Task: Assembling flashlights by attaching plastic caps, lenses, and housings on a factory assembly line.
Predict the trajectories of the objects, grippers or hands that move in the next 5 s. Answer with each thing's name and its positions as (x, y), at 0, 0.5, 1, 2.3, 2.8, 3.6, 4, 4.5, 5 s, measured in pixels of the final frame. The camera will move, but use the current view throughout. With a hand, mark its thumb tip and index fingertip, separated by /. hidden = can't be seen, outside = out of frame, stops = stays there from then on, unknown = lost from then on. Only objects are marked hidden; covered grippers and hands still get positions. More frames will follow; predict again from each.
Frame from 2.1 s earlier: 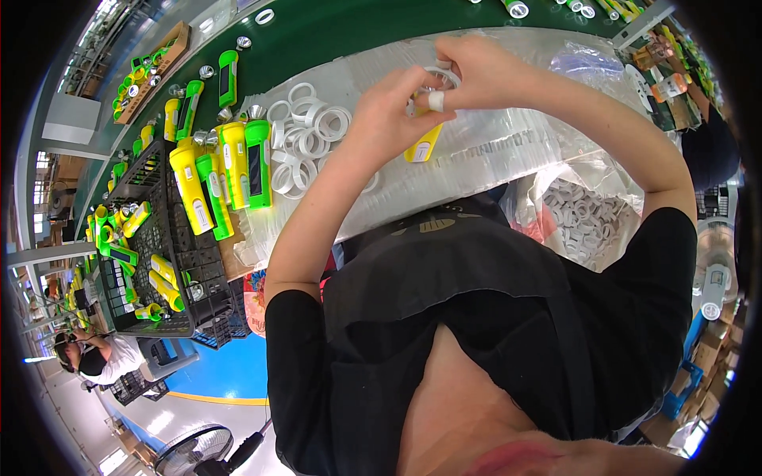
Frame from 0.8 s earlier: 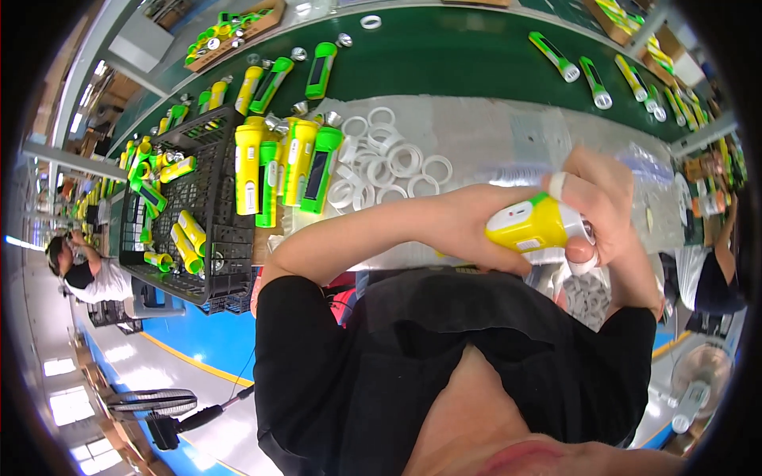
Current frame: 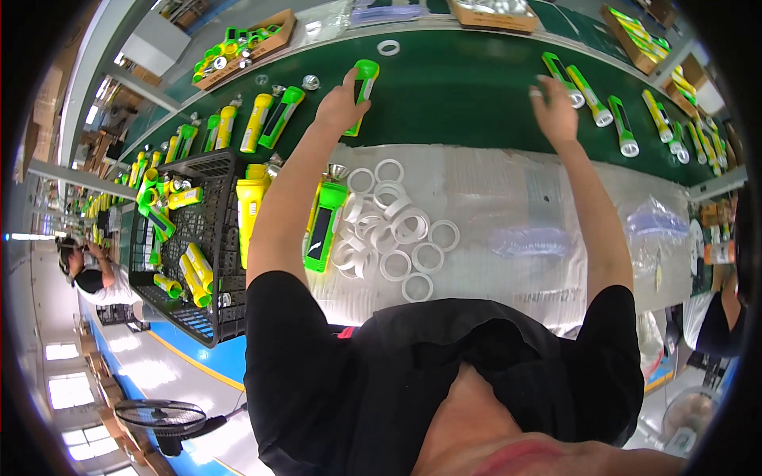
green and yellow flashlight: (362, 95) (506, 312) (480, 355) (482, 347) (477, 272) (489, 252) (475, 300) (472, 318) (470, 308)
white plastic ring cap: (388, 48) (388, 48) (388, 48) (388, 48) (388, 48) (438, 85) (493, 193) (519, 213) (452, 245)
clear plastic lens: hidden hidden hidden (485, 283) (470, 249) (483, 247) (464, 255) (465, 251) (466, 247)
left hand: (368, 105)/(351, 69) (493, 218)/(497, 176) (477, 289)/(493, 280) (475, 284)/(497, 268) (445, 94)/(438, 73) (436, 87)/(440, 58) (497, 218)/(473, 179) (511, 231)/(503, 207) (450, 270)/(455, 244)
right hand: (530, 89)/(538, 80) (502, 261)/(492, 224) (472, 298)/(464, 262) (477, 286)/(464, 264) (464, 264)/(457, 228) (475, 268)/(471, 222) (456, 272)/(451, 229) (455, 274)/(450, 223) (453, 260)/(451, 219)

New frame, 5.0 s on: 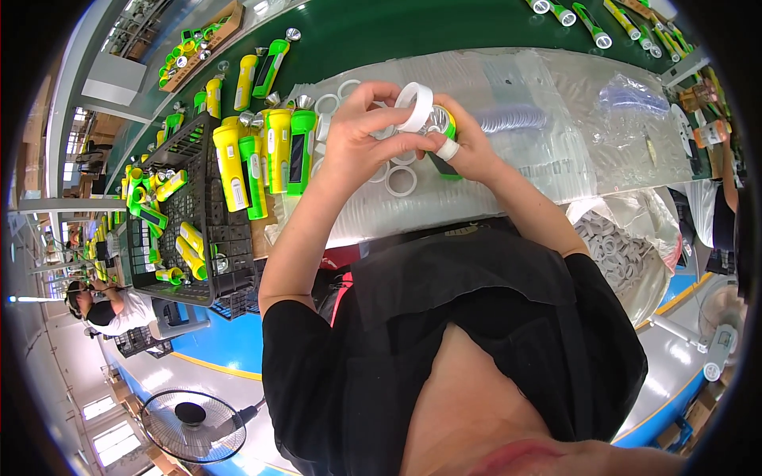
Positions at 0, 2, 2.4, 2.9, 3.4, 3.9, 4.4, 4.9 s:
green and yellow flashlight: (443, 143) (471, 123) (455, 83) outside outside hidden hidden hidden
green and yellow flashlight: (269, 68) (269, 68) (269, 68) (293, 54) (449, 74) (469, 177) (507, 180) (522, 175)
white plastic ring cap: (414, 107) (506, 71) (483, 45) (532, 12) outside hidden hidden hidden
left hand: (425, 144)/(420, 113) (484, 149)/(464, 76) (478, 102)/(464, 87) (304, 68)/(282, 54) (444, 99)/(431, 67) (434, 113)/(463, 116) (478, 120)/(482, 94) (463, 139)/(463, 104)
right hand: (424, 133)/(414, 101) (504, 77)/(496, 69) (482, 35)/(470, 35) (520, 4)/outside (447, 56)/(441, 55) (457, 167)/(442, 142) (516, 135)/(496, 122) (533, 132)/(508, 121)

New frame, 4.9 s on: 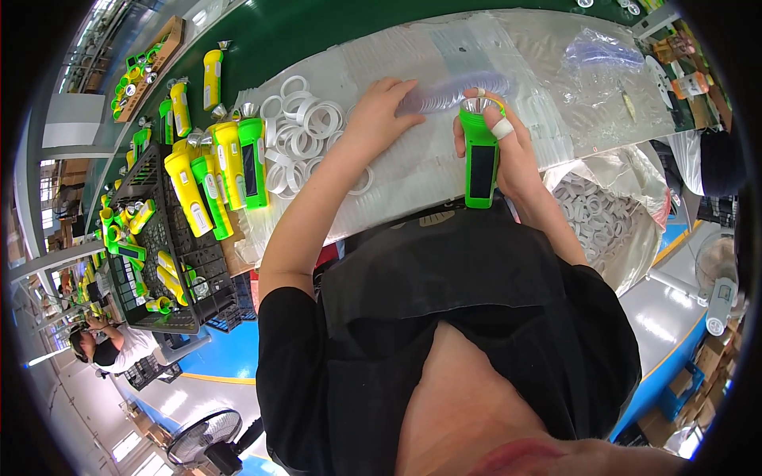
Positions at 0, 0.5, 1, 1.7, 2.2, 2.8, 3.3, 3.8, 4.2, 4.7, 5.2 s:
green and yellow flashlight: (480, 158) (437, 161) (400, 162) (376, 137) (386, 150) (405, 148) (408, 154) (404, 155) (398, 157) (337, 50) outside
yellow and green flashlight: (212, 80) (212, 80) (212, 80) (212, 80) (212, 80) (212, 80) (212, 80) (212, 80) (212, 80) (212, 80) (241, 55)
white plastic ring cap: (357, 116) (357, 116) (357, 116) (359, 91) (393, 98) (431, 88) (432, 84) (427, 84) (429, 81) (404, 12) hidden
clear plastic lens: (408, 100) (428, 122) (411, 118) (372, 92) (394, 97) (432, 87) hidden hidden hidden hidden hidden
left hand: (420, 117)/(414, 81) (420, 132)/(430, 102) (387, 124)/(391, 89) (370, 119)/(354, 85) (403, 136)/(396, 98) (448, 122)/(431, 90) (450, 113)/(432, 85) (448, 116)/(428, 86) (447, 120)/(433, 74) (406, 68)/(391, 38) (258, 56)/(233, 39)
right hand: (492, 102)/(463, 92) (430, 126)/(413, 113) (410, 122)/(391, 107) (378, 110)/(365, 80) (405, 116)/(398, 71) (440, 104)/(450, 75) (429, 93)/(458, 61) (437, 99)/(449, 62) (434, 94)/(433, 69) (402, 2)/(393, 1) outside

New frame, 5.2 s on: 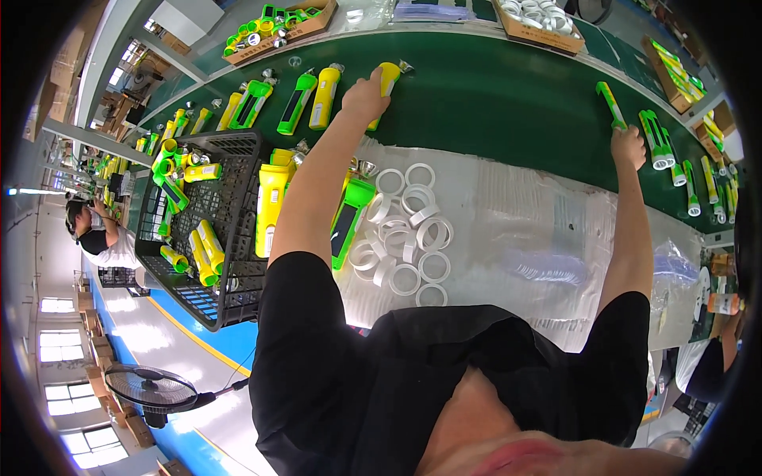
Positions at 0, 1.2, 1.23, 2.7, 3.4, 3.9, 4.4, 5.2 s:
yellow and green flashlight: (381, 93) (472, 385) (473, 385) (471, 376) (474, 365) (480, 337) (487, 356) (500, 326)
white plastic ring cap: hidden hidden hidden hidden hidden (454, 286) (490, 293) (531, 273)
clear plastic lens: hidden hidden hidden (488, 304) (505, 279) (485, 274) (491, 281) (525, 274)
left hand: (393, 99)/(378, 65) (484, 324)/(501, 311) (487, 326)/(505, 311) (476, 314)/(503, 297) (445, 298)/(450, 269) (444, 283)/(442, 267) (479, 308)/(494, 281) (526, 289)/(532, 265)
right hand: (613, 117)/(628, 118) (475, 316)/(469, 287) (479, 314)/(472, 286) (488, 310)/(477, 287) (489, 287)/(487, 257) (471, 279)/(477, 251) (492, 300)/(507, 244) (522, 276)/(555, 245)

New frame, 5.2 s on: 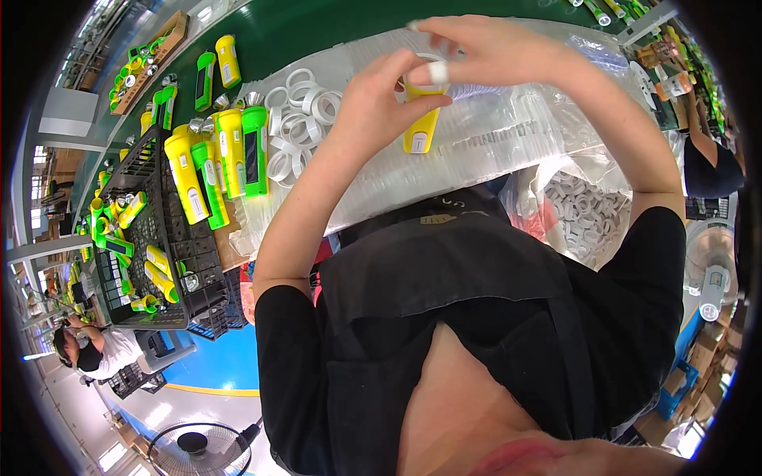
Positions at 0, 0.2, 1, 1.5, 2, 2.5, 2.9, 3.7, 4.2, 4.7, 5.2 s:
yellow and green flashlight: (421, 117) (422, 124) (371, 13) outside hidden hidden hidden hidden hidden hidden hidden
yellow and green flashlight: (186, 178) (186, 178) (186, 178) (185, 144) (422, 140) (435, 164) (464, 149) (433, 160) (410, 112) (424, 104) (412, 106)
white plastic ring cap: (426, 70) (432, 76) outside outside hidden hidden hidden hidden hidden hidden hidden
white plastic ring cap: hidden hidden (344, 135) (344, 135) (344, 135) (344, 135) (344, 135) (344, 135) (344, 135) (384, 124) (354, 76)
clear plastic lens: hidden hidden hidden hidden hidden hidden hidden (417, 125) (404, 81) (424, 74) (408, 81)
left hand: (441, 98)/(427, 70) (445, 100)/(433, 70) (310, 71)/(278, 37) (209, 151)/(177, 132) (365, 95)/(368, 73) (408, 116)/(433, 108) (427, 103)/(410, 71) (411, 135)/(423, 110) (339, 110)/(332, 84) (383, 108)/(376, 113) (369, 102)/(361, 89)
right hand: (425, 86)/(441, 48) (425, 88)/(437, 60) outside outside (407, 139)/(382, 114) (414, 140)/(402, 121) (463, 105)/(444, 95) (413, 131)/(397, 124) (408, 83)/(387, 70) (424, 77)/(406, 61) (400, 88)/(391, 66)

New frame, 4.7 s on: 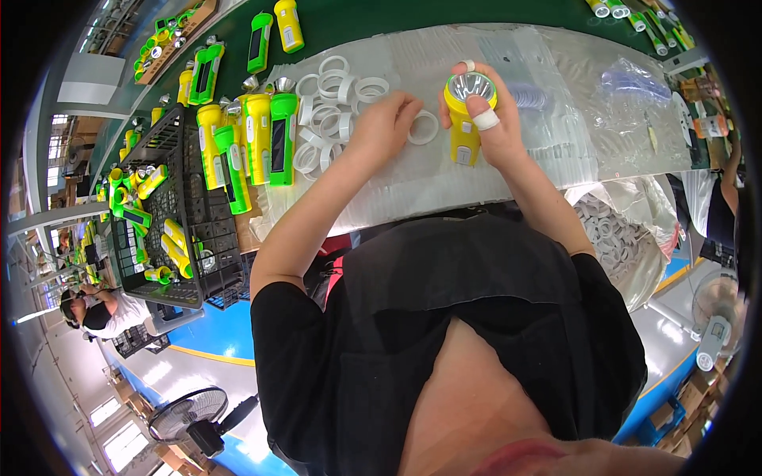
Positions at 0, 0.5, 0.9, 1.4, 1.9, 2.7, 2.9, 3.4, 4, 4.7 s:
yellow and green flashlight: (467, 121) (455, 121) (456, 126) (470, 129) (475, 132) (472, 133) (477, 134) (478, 136) (477, 133) (504, 151)
white plastic ring cap: (420, 126) (396, 77) (432, 84) (478, 86) (488, 88) (485, 80) (493, 89) (496, 80) (491, 80) (559, 134)
clear plastic lens: (470, 87) (452, 91) (451, 94) (478, 87) (488, 88) (485, 83) (493, 89) hidden hidden hidden
left hand: (422, 111)/(414, 114) (409, 108)/(402, 93) (439, 122)/(434, 90) (478, 127)/(467, 85) (495, 121)/(483, 86) (499, 112)/(489, 81) (499, 113)/(490, 85) (501, 107)/(489, 80) (497, 111)/(484, 82) (491, 185)/(500, 123)
right hand: (471, 93)/(452, 69) (443, 99)/(436, 73) (443, 106)/(429, 73) (494, 104)/(489, 71) (497, 106)/(498, 75) (491, 94)/(509, 63) (497, 118)/(503, 72) (484, 86)/(510, 67) (483, 88)/(489, 60) (537, 105)/(506, 58)

